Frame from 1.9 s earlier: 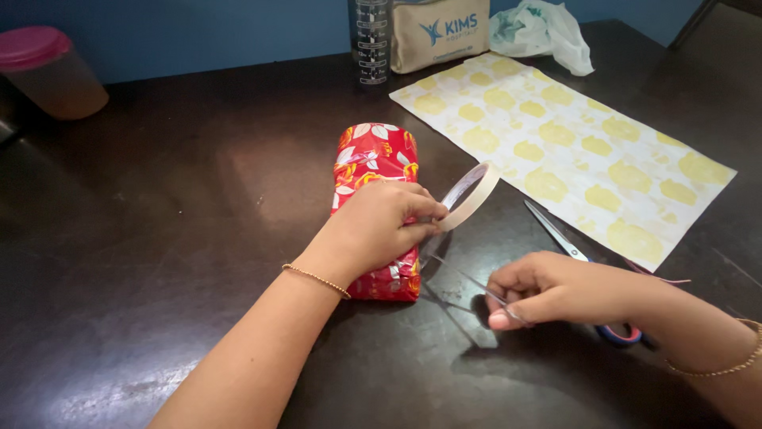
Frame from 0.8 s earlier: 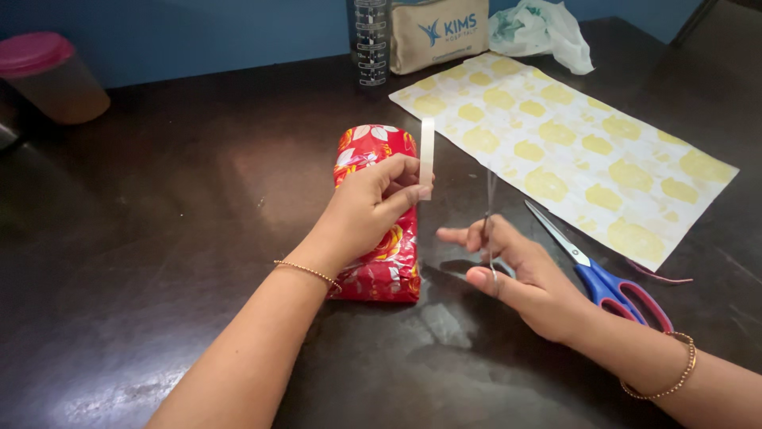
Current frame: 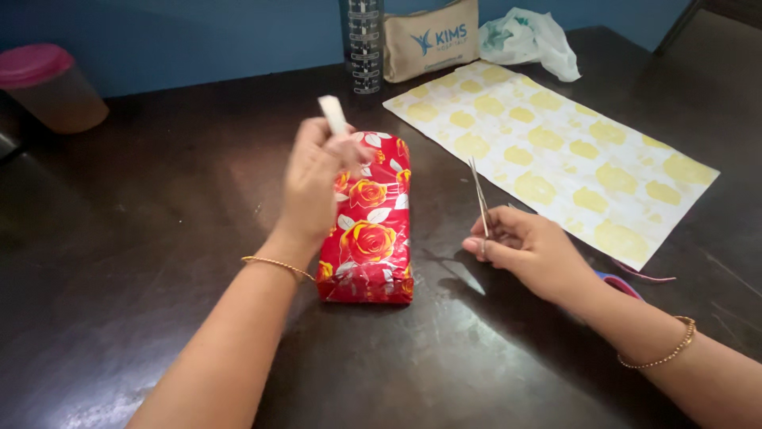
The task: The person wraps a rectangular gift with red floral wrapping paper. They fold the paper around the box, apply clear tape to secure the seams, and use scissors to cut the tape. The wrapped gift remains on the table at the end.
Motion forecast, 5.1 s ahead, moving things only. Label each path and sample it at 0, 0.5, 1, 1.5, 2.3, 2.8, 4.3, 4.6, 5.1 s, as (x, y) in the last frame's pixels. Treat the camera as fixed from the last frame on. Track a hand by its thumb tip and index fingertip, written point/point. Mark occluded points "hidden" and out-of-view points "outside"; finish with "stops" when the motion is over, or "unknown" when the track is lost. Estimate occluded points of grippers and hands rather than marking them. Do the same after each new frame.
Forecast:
gift box in red floral wrapping paper: (369, 218) (375, 219) (367, 228) (342, 234) (437, 290) stops
roll of clear tape: (337, 126) (321, 171) (257, 126) (208, 122) (340, 248) (372, 189) (403, 204) (401, 204) (390, 207)
small silver scissors: (481, 205) (422, 188) (407, 167) (428, 171) (460, 176) (478, 229) hidden hidden hidden
left hand: (342, 132)/(352, 126) (329, 168)/(316, 165) (259, 115)/(257, 128) (207, 112)/(211, 127) (367, 227)/(366, 247) (374, 190)/(378, 197) (413, 204)/(405, 208) (415, 213)/(411, 207) (421, 215)/(403, 224)
right hand: (469, 245)/(470, 238) (392, 227)/(418, 207) (396, 215)/(395, 185) (365, 294)/(371, 217) (463, 213)/(483, 191) (496, 246)/(529, 233) (428, 222)/(422, 203) (434, 217)/(422, 213) (432, 217)/(426, 222)

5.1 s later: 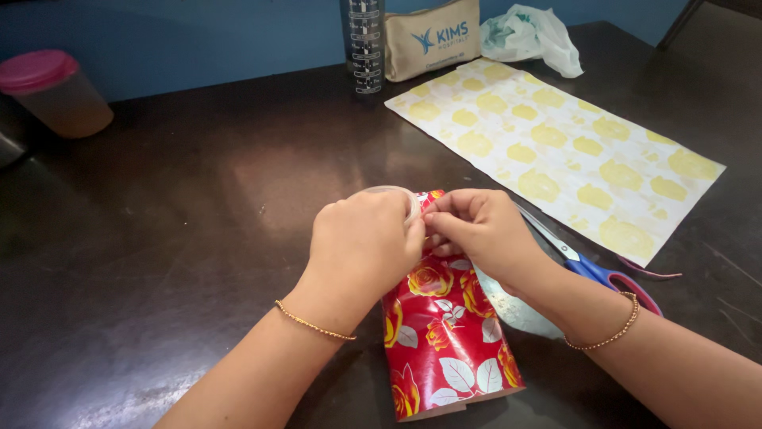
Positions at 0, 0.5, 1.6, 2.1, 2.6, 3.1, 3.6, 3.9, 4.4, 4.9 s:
roll of clear tape: (388, 207) (399, 214) (402, 224) (408, 240) (406, 230) (407, 215) (416, 222) (414, 222) (415, 228) (329, 176)
left hand: (419, 216)/(401, 225) (412, 217)/(398, 222) (402, 237)/(408, 234) (400, 222)/(414, 235) (415, 202)/(410, 221) (430, 206)/(411, 215) (433, 223)/(418, 229) (419, 220)/(411, 226) (423, 229)/(411, 238) (337, 191)/(333, 159)
right hand: (431, 217)/(424, 222) (441, 215)/(444, 203) (476, 210)/(454, 212) (477, 205)/(451, 209) (460, 220)/(446, 207) (452, 219)/(453, 207) (463, 211)/(467, 204) (468, 193)/(453, 195) (452, 236)/(431, 227) (447, 250)/(448, 201)

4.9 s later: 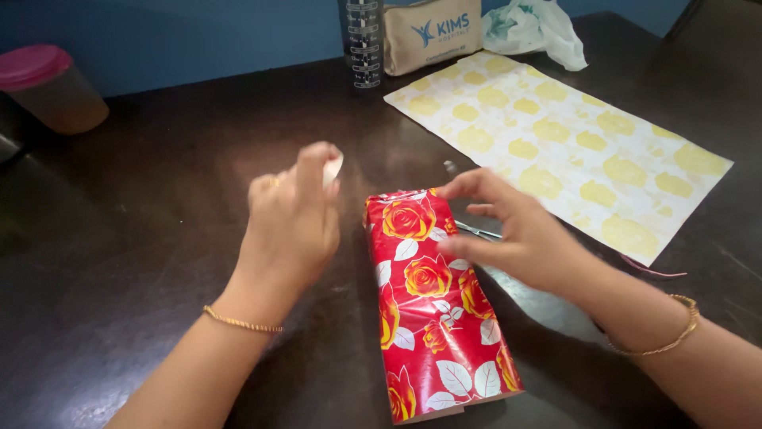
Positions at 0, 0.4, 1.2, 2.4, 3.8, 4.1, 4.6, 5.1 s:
gift box in red floral wrapping paper: (435, 293) (432, 289) (426, 283) (418, 276) stops
roll of clear tape: (326, 170) (306, 236) (312, 240) stops
left hand: (334, 186)/(330, 152) (337, 260)/(338, 221) (364, 345)/(414, 316) (362, 342)/(404, 312) (384, 352)/(419, 320) (380, 356)/(416, 343) (391, 346)/(428, 318) (394, 363)/(440, 347)
right hand: (447, 246)/(449, 196) (421, 250)/(428, 208) (467, 299)/(454, 251) (469, 334)/(444, 326) (481, 320)/(444, 317) (488, 335)/(464, 332) (483, 299)/(461, 295) (474, 301)/(463, 293)

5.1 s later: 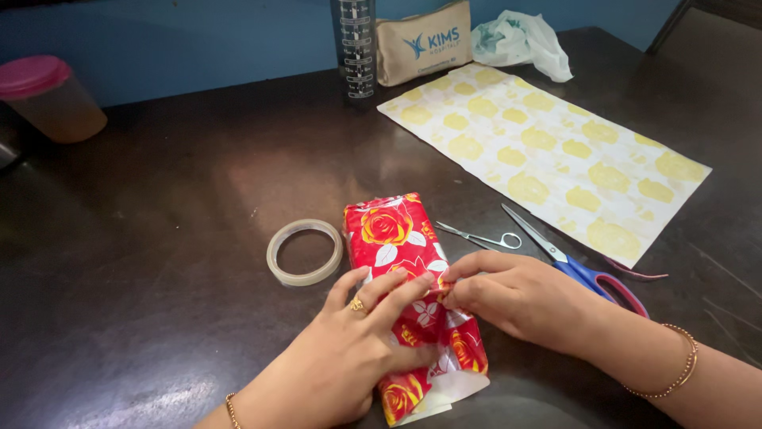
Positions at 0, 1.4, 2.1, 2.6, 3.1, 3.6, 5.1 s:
left hand: (387, 376)/(433, 358) (446, 381)/(433, 379) (477, 375)/(430, 337) (434, 353)/(412, 362) (414, 356)/(402, 354) (394, 357)/(394, 351) (394, 323)/(412, 294)
right hand: (466, 312)/(454, 304) (469, 319)/(450, 279) (453, 317)/(453, 281) (457, 312)/(454, 277) (458, 310)/(469, 270) (444, 306)/(469, 261) (438, 300)/(458, 273)

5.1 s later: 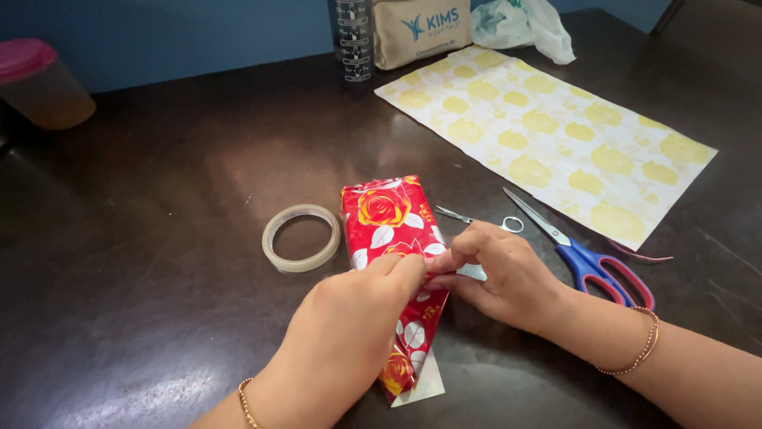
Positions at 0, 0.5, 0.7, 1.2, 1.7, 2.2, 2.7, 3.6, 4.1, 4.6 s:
left hand: (393, 306)/(411, 277) (390, 297)/(397, 294) (388, 294)/(395, 291) (386, 297)/(388, 292) (356, 314)/(395, 285) (376, 350)/(378, 346) (398, 375)/(411, 371) (381, 335)/(383, 332) (406, 296)/(396, 278) (408, 287)/(393, 274)
right hand: (437, 283)/(457, 255) (443, 274)/(455, 246) (442, 279)/(450, 254) (434, 291)/(457, 263) (440, 278)/(452, 253) (435, 279)/(443, 249) (434, 285)/(440, 250) (419, 288)/(432, 251) (425, 284)/(436, 249) (383, 377)/(405, 324)

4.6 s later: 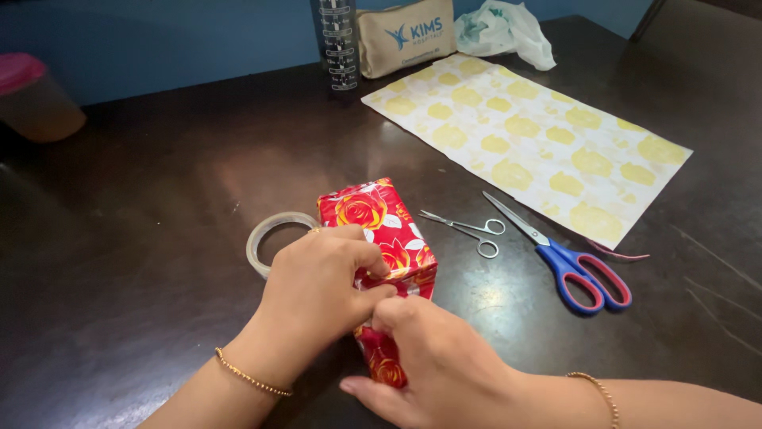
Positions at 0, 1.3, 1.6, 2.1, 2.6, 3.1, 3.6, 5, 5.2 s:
left hand: (389, 292)/(375, 279) (364, 317)/(372, 282) (375, 315)/(372, 280) (392, 302)/(367, 283) (393, 302)/(365, 284) (395, 304)/(368, 284) (398, 303)/(369, 284) (413, 369)/(377, 336) (409, 344)/(390, 332)
right hand: (364, 382)/(385, 329) (399, 319)/(408, 281) (403, 320)/(415, 277) (412, 309)/(427, 268) (417, 285)/(439, 240) (447, 295)/(430, 265) (447, 391)/(438, 373) (421, 323)/(426, 284) (422, 321)/(429, 282)

